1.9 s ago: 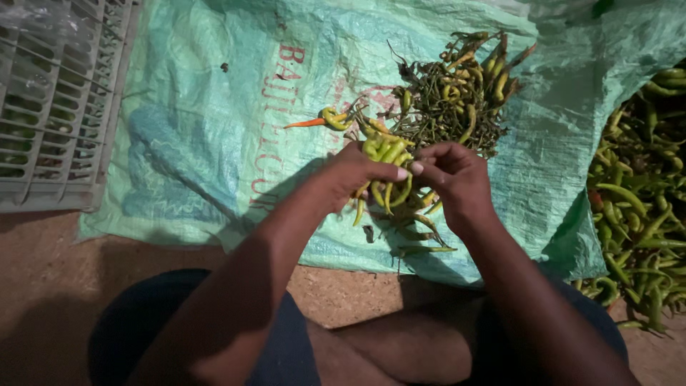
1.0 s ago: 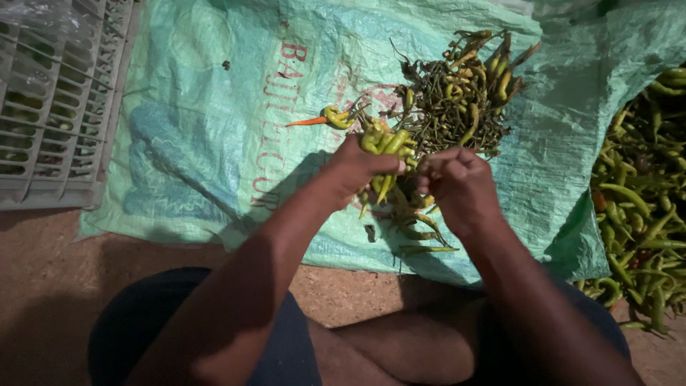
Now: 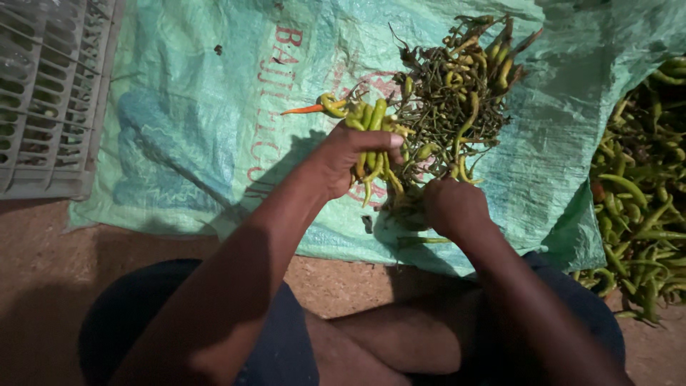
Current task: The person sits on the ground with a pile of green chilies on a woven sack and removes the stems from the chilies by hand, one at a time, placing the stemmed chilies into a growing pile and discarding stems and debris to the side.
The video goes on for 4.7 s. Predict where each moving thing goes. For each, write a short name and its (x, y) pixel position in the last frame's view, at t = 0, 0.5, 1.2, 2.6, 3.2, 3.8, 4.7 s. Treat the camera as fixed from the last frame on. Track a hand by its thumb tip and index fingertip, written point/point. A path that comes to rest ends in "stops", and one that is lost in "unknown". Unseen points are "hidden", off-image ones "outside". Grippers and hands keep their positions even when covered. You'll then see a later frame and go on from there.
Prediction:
bunch of green chilies: (371, 139) (381, 163) (374, 145) (368, 138) (386, 155) (386, 156) (352, 133)
left hand: (394, 142)/(394, 133) (400, 174)/(403, 162) (394, 150)/(395, 142) (382, 143)/(393, 129) (402, 170)/(402, 154) (399, 173)/(401, 157) (366, 131)/(360, 128)
right hand: (435, 202)/(439, 204) (423, 164)/(422, 159) (443, 167)/(454, 165) (444, 164)/(459, 164) (414, 159)/(415, 164) (422, 159)/(418, 161) (420, 179)/(408, 149)

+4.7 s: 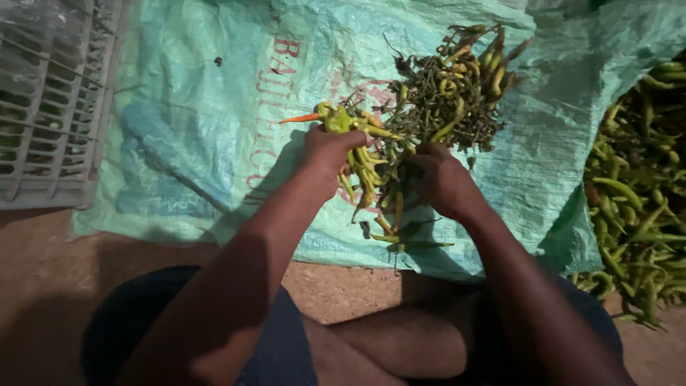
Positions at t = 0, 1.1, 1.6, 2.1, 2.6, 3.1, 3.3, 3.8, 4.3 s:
bunch of green chilies: (350, 139) (376, 157) (383, 162) (369, 150) (378, 172) (364, 149) (365, 148) (376, 155) (384, 163)
left hand: (364, 138)/(358, 135) (394, 171)/(399, 152) (396, 171)/(404, 154) (382, 152)/(389, 133) (387, 182)/(406, 170) (375, 153)/(384, 144) (377, 153)/(386, 151) (383, 165)/(408, 138) (394, 172)/(406, 149)
right hand: (418, 184)/(406, 154) (415, 158)/(422, 157) (420, 164)/(427, 160) (407, 178)/(417, 172) (441, 149)/(440, 153) (434, 172)/(437, 167) (409, 208)/(423, 198) (421, 159)/(414, 163) (414, 161)/(419, 169)

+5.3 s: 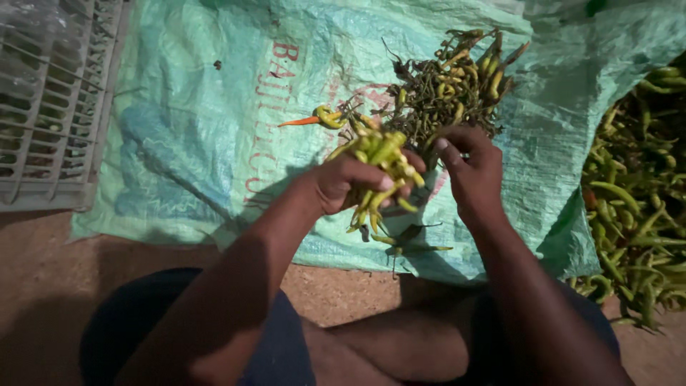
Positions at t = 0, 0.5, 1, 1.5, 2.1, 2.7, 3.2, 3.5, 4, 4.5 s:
bunch of green chilies: (379, 168) (385, 201) (386, 196) (402, 177) (407, 165) (346, 106) (274, 85) (273, 87) (349, 117) (378, 158)
curled yellow-green chili: (329, 118) (329, 118) (329, 118) (329, 118) (329, 118) (329, 118) (329, 118) (339, 129) (431, 149) hidden
left hand: (384, 184)/(418, 167) (389, 229)/(404, 212) (388, 220)/(393, 210) (389, 195)/(399, 162) (388, 179)/(404, 146) (364, 114)/(364, 83) (291, 72)/(281, 58) (289, 73)/(275, 58) (366, 120)/(365, 105) (397, 170)/(391, 141)
right hand: (441, 144)/(440, 136) (412, 184)/(407, 186) (414, 175)/(423, 174) (433, 156)/(435, 164) (471, 141)/(479, 144) (449, 142)/(457, 150) (381, 128)/(394, 123) (350, 118)/(366, 119) (445, 153)/(442, 157) (413, 167)/(420, 161)

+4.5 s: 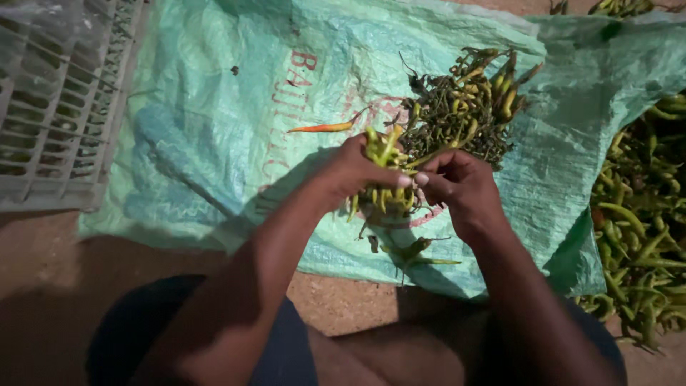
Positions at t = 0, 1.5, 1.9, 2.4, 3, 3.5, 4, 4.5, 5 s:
left hand: (405, 181)/(399, 152) (396, 175)/(394, 145) (398, 180)/(397, 143) (398, 179)/(394, 142) (396, 178)/(395, 150) (394, 178)/(392, 149) (392, 175)/(396, 148) (401, 190)/(407, 175) (406, 192)/(412, 166)
right hand: (421, 179)/(427, 173) (437, 159)/(454, 144) (434, 162)/(441, 163) (414, 171)/(413, 163) (403, 173)/(412, 173) (427, 158)/(421, 169) (427, 168)/(437, 125) (429, 170)/(435, 156) (444, 151)/(441, 151)

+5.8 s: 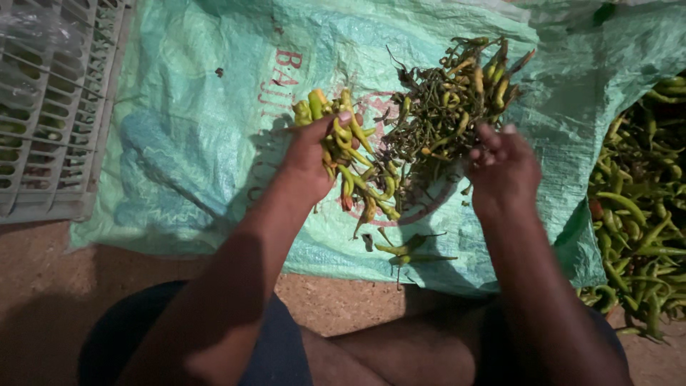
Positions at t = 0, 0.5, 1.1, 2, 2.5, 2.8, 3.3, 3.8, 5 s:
bunch of green chilies: (332, 131) (325, 126) (335, 123) (362, 149) (347, 136) (335, 132) (345, 142) (370, 185) (303, 110)
long thin green chili: (429, 258) (429, 258) (429, 258) (429, 258) (429, 258) (414, 248) (396, 236) (403, 201) hidden
left hand: (343, 116)/(351, 117) (332, 110)/(340, 113) (346, 117)/(354, 107) (378, 155)/(387, 145) (356, 133)/(370, 133) (342, 123)/(356, 129) (353, 138)/(370, 137) (380, 190)/(394, 187) (298, 91)/(316, 94)
right hand: (505, 128)/(500, 130) (390, 185)/(389, 163) (397, 173)/(399, 161) (403, 178)/(406, 178) (435, 158)/(450, 132) (404, 249)/(407, 249) (395, 233)/(396, 230) (421, 168)/(417, 162) (359, 220)/(346, 197)

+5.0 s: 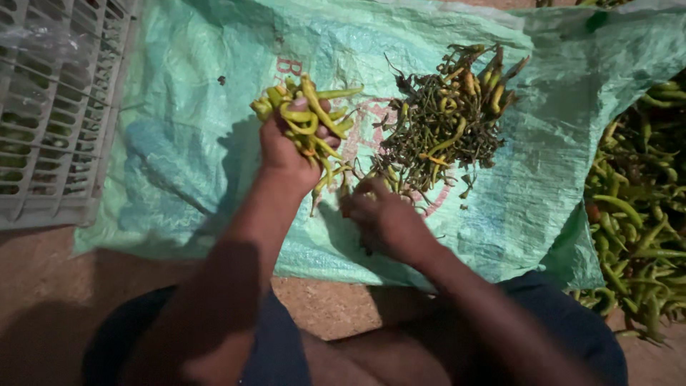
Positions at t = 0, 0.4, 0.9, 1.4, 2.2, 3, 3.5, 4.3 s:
bunch of green chilies: (303, 116) (309, 114) (320, 123) (331, 141) (352, 162) (344, 149) (333, 144) (352, 148)
left hand: (298, 97)/(316, 101) (305, 104)/(318, 104) (323, 116)/(335, 103) (329, 135)/(362, 119) (357, 157)/(389, 150) (345, 138)/(362, 129) (330, 130)/(348, 122) (356, 139)/(370, 137)
right hand: (359, 224)/(346, 202) (338, 229)/(318, 198) (381, 186)/(375, 182) (436, 146)/(430, 156) (404, 180)/(400, 177) (383, 177)/(381, 178) (388, 199)/(385, 195) (390, 182)/(390, 176)

